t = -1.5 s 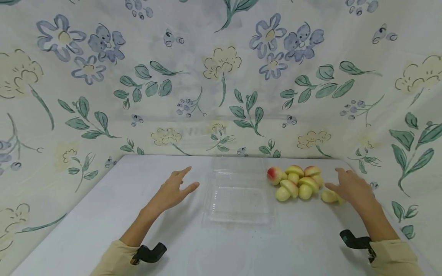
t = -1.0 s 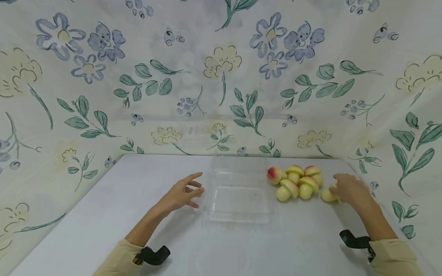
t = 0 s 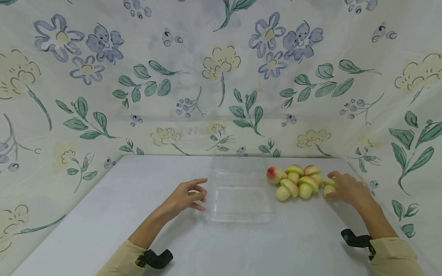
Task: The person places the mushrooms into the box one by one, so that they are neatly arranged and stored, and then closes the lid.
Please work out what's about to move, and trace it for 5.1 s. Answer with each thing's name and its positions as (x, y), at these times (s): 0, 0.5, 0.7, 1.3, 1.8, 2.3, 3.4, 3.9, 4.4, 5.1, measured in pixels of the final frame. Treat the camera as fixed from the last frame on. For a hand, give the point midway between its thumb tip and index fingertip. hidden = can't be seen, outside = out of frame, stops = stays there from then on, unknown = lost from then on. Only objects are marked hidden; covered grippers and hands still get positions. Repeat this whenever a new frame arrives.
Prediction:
yellow toy mushroom with pink cap: (331, 189) (330, 188) (331, 187) (332, 184) (330, 180) (326, 177) (316, 176) (309, 176) (299, 178) (284, 175)
right hand: (315, 186) (316, 186) (316, 185) (315, 182) (314, 179) (309, 176) (300, 175) (294, 177) (284, 178) (269, 174)

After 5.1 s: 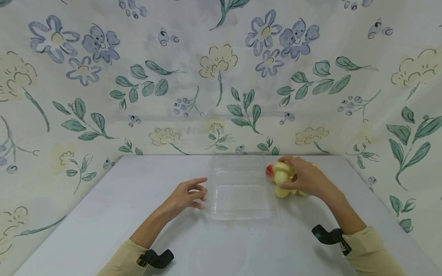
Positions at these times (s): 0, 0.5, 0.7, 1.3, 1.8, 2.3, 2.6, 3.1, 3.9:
yellow toy mushroom with pink cap: (282, 173) (271, 173) (267, 173) (251, 175) (239, 176) (230, 179) (227, 179) (223, 183) (219, 187)
right hand: (267, 173) (256, 173) (252, 173) (236, 175) (225, 177) (215, 179) (213, 180) (208, 183) (206, 187)

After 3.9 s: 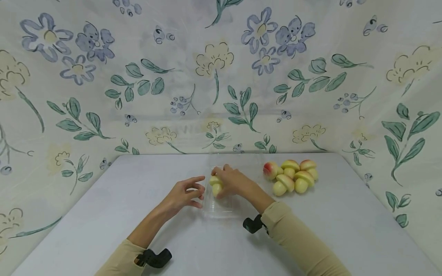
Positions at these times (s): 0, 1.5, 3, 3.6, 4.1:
right hand: (204, 185) (212, 182) (239, 176) (251, 175) (260, 176)

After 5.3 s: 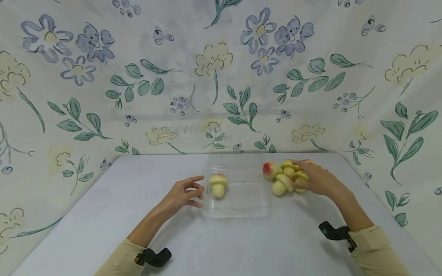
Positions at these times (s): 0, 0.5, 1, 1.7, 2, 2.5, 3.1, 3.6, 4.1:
right hand: (279, 173) (283, 176) (288, 180) (290, 180) (290, 180) (290, 180) (290, 175) (289, 174) (287, 174)

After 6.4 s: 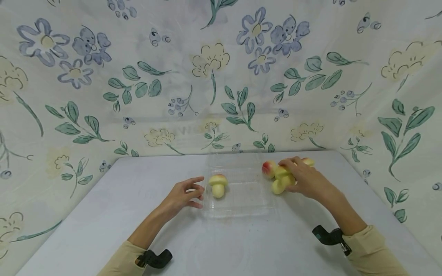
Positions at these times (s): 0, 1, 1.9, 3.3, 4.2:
yellow toy mushroom with pink cap: (284, 176) (274, 172) (258, 170) (240, 173) (237, 182)
right hand: (271, 177) (259, 171) (243, 170) (225, 174) (223, 181)

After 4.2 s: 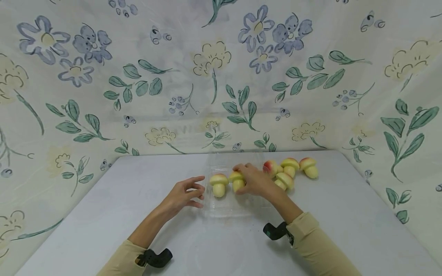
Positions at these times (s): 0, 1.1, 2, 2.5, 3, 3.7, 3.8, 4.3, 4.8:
right hand: (223, 180) (224, 182) (226, 181) (232, 178) (241, 177) (252, 178) (254, 178) (260, 179) (266, 177)

